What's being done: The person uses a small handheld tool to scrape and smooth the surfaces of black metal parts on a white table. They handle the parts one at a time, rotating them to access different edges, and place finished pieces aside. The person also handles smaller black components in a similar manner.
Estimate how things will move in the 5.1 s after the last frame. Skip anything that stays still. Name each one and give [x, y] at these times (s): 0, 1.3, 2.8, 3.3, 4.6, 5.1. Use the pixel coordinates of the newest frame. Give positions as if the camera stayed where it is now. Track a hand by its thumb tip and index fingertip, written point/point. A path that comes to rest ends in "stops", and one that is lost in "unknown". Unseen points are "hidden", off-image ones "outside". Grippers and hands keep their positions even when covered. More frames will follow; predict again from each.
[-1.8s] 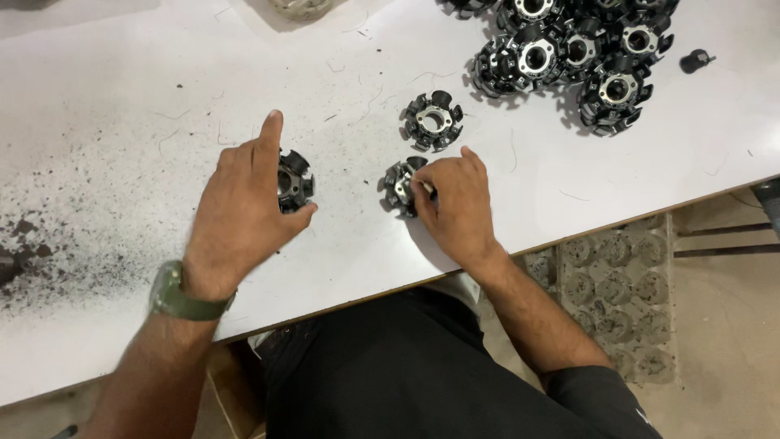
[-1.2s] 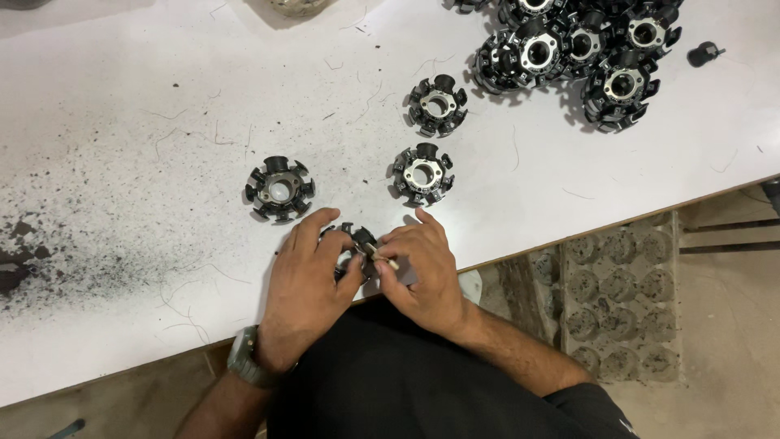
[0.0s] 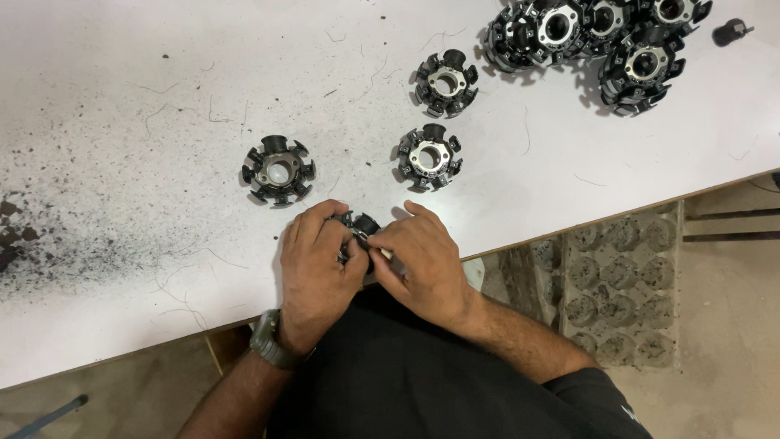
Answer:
small scraping blade with taped handle: [381, 251] [393, 235] hidden [440, 153] [387, 243] [383, 240]
black metal stator core: [351, 240] [352, 244] [367, 245] [430, 153] stops
black metal stator core: [278, 171] [278, 171] [278, 171] [342, 226] [353, 234] [354, 233]
black metal stator core: [429, 157] [429, 157] [429, 157] [473, 101] stops
left hand: [351, 243]/[345, 241] [342, 232]/[341, 217] [347, 246]/[336, 236] [354, 260]/[331, 174] [354, 236]/[350, 224] [359, 235]/[352, 229]
right hand: [373, 253]/[372, 241] [380, 235]/[383, 227] [375, 243]/[376, 235] [437, 159]/[441, 151] [378, 244]/[379, 229] [374, 240]/[377, 229]

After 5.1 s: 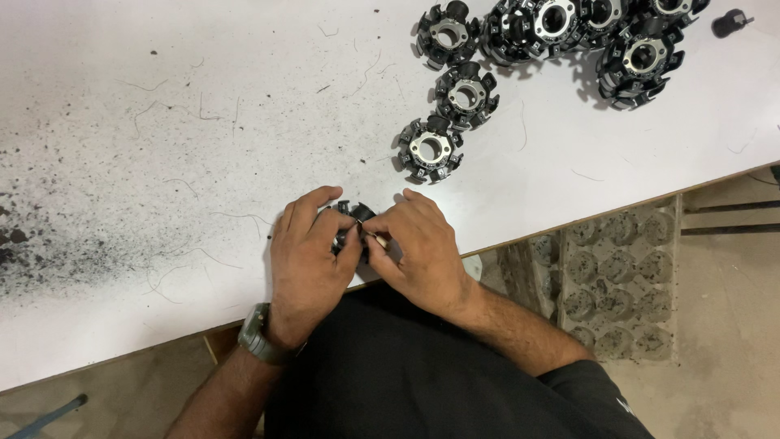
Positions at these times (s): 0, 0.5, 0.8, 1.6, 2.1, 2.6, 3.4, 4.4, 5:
small scraping blade with taped handle: [378, 239] [377, 241] [374, 239] [386, 230] [388, 232] [385, 226] [378, 235] [469, 194] [505, 191]
black metal stator core: [429, 149] [429, 149] [429, 149] [429, 149] [429, 149] [429, 149] [429, 149] [429, 149] [445, 124]
black metal stator core: [349, 232] [349, 233] [349, 232] [348, 235] [350, 236] [353, 236] [358, 237] [372, 240] [444, 103]
left hand: [353, 233]/[346, 228] [352, 237]/[346, 233] [351, 235]/[345, 229] [343, 230]/[335, 206] [344, 228]/[339, 208] [343, 246]/[346, 229] [337, 233]/[337, 221] [402, 271]/[361, 192] [468, 147]/[446, 47]
right hand: [368, 239]/[371, 227] [370, 241]/[370, 231] [365, 241]/[366, 229] [375, 233]/[380, 225] [375, 233]/[380, 226] [374, 228]/[379, 219] [366, 239]/[368, 226] [469, 205]/[486, 193] [500, 197]/[519, 187]

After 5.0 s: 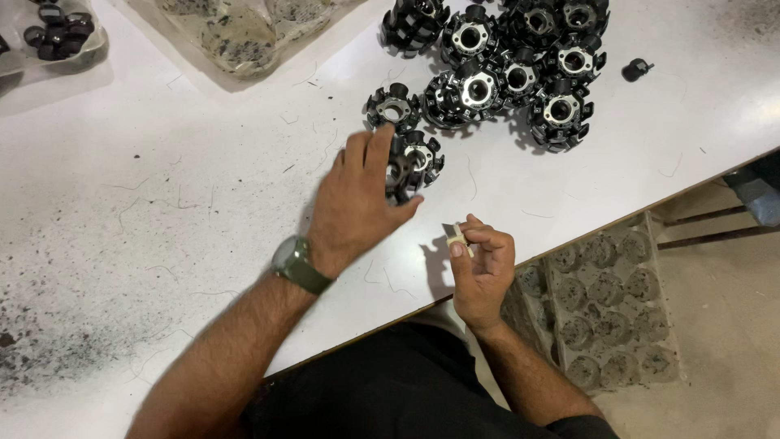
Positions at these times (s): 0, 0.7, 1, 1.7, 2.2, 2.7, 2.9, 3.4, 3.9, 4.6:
small scraping blade with taped handle: [458, 240] [456, 237] [456, 233] [383, 188] [186, 301] [296, 391] [344, 335] [413, 292] [414, 260] [432, 237]
black metal stator core: [389, 173] [387, 110] [414, 77] stops
black metal stator core: [417, 159] [394, 124] hidden hidden hidden hidden hidden hidden hidden hidden
left hand: [418, 206]/[383, 129] [405, 138]/[384, 60] [428, 123]/[402, 25] [103, 285]/[41, 232] [240, 404]/[208, 336] unknown
right hand: [455, 246]/[470, 235] [456, 247]/[470, 237] [457, 243]/[468, 233] [382, 196]/[383, 185] [185, 314]/[168, 284] [305, 397]/[305, 393] [352, 335]/[352, 339] [416, 296]/[409, 301] [419, 267]/[408, 267] [438, 243]/[429, 242]

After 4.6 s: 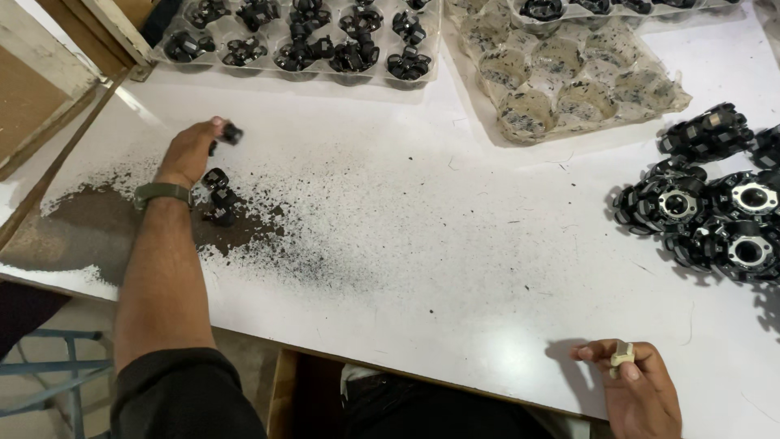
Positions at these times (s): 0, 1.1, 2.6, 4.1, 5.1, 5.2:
small scraping blade with taped handle: [622, 355] [618, 359] [533, 344] [505, 375] [528, 342] [524, 345]
small black bobbin: [229, 133] [473, 248] [483, 273] stops
left hand: [233, 109]/[231, 116] [482, 286]/[491, 263] [488, 364]/[496, 352] [489, 358]/[489, 353] [490, 348]/[489, 343] [491, 352]/[492, 347]
right hand: [626, 365]/[615, 358] [623, 369]/[608, 364] [500, 369]/[522, 351] [501, 383]/[512, 381] [505, 373]/[517, 350] [503, 377]/[515, 354]

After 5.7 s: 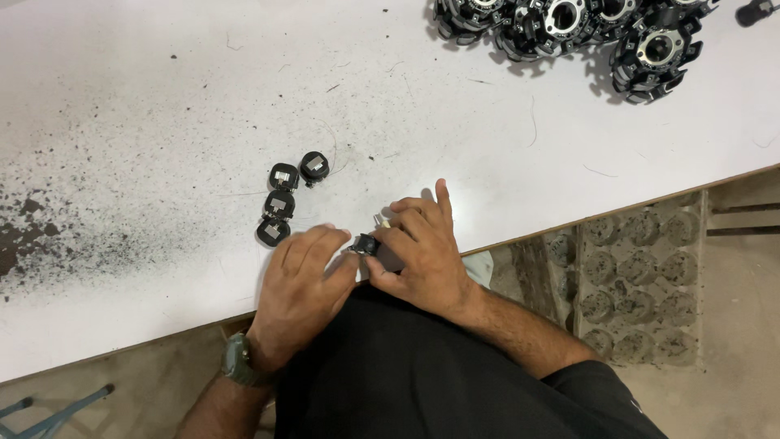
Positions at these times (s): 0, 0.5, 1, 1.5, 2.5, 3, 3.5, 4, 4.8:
small scraping blade with taped handle: [381, 222] [385, 219] [370, 258] [409, 222] [385, 220] [374, 260] [372, 262] [370, 263] [390, 237]
small black bobbin: [364, 245] [365, 244] [368, 245] [406, 202] [431, 195] stops
small black bobbin: [273, 230] [273, 230] [273, 230] [273, 230] [366, 247] stops
left hand: [352, 265]/[352, 254] [348, 257]/[339, 258] [353, 259]/[346, 257] [289, 242]/[248, 222] [354, 268]/[351, 256] [350, 265]/[348, 258] [350, 267]/[348, 261] [350, 262]/[347, 259] [349, 267]/[333, 234]
right hand: [370, 263]/[376, 235] [376, 262]/[376, 239] [376, 272]/[375, 264] [409, 243]/[397, 234] [370, 267]/[375, 234] [378, 273]/[378, 267] [376, 273]/[377, 269] [376, 273]/[376, 269] [382, 265]/[374, 249]

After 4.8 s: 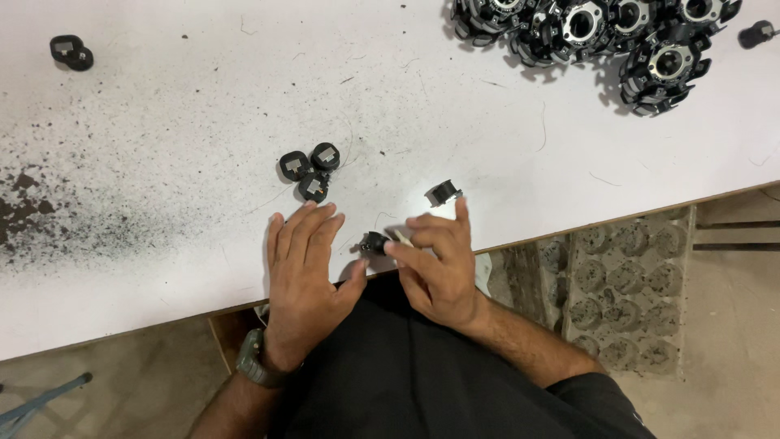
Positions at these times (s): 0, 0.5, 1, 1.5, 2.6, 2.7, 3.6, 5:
small scraping blade with taped handle: [400, 233] [388, 228] [390, 227] [388, 229] [379, 259] [379, 260] [384, 213] [377, 221]
small black bobbin: [374, 244] [374, 250] [374, 250] [372, 251] [375, 248] [375, 248] [428, 165] [428, 165]
small black bobbin: [313, 187] [313, 187] [313, 187] [313, 187] [313, 187] [313, 187] [354, 200] [368, 247]
left hand: [358, 262]/[344, 227] [354, 253]/[354, 243] [338, 271]/[339, 253] [359, 263]/[355, 264] [362, 260]/[355, 261] [361, 261]/[354, 261] [340, 225]/[336, 216] [354, 263]/[352, 252]
right hand: [390, 261]/[384, 244] [380, 267]/[382, 240] [375, 267]/[385, 242] [372, 266]/[383, 240] [383, 273]/[382, 267] [382, 273]/[383, 268] [377, 255]/[376, 230] [369, 268]/[379, 236]

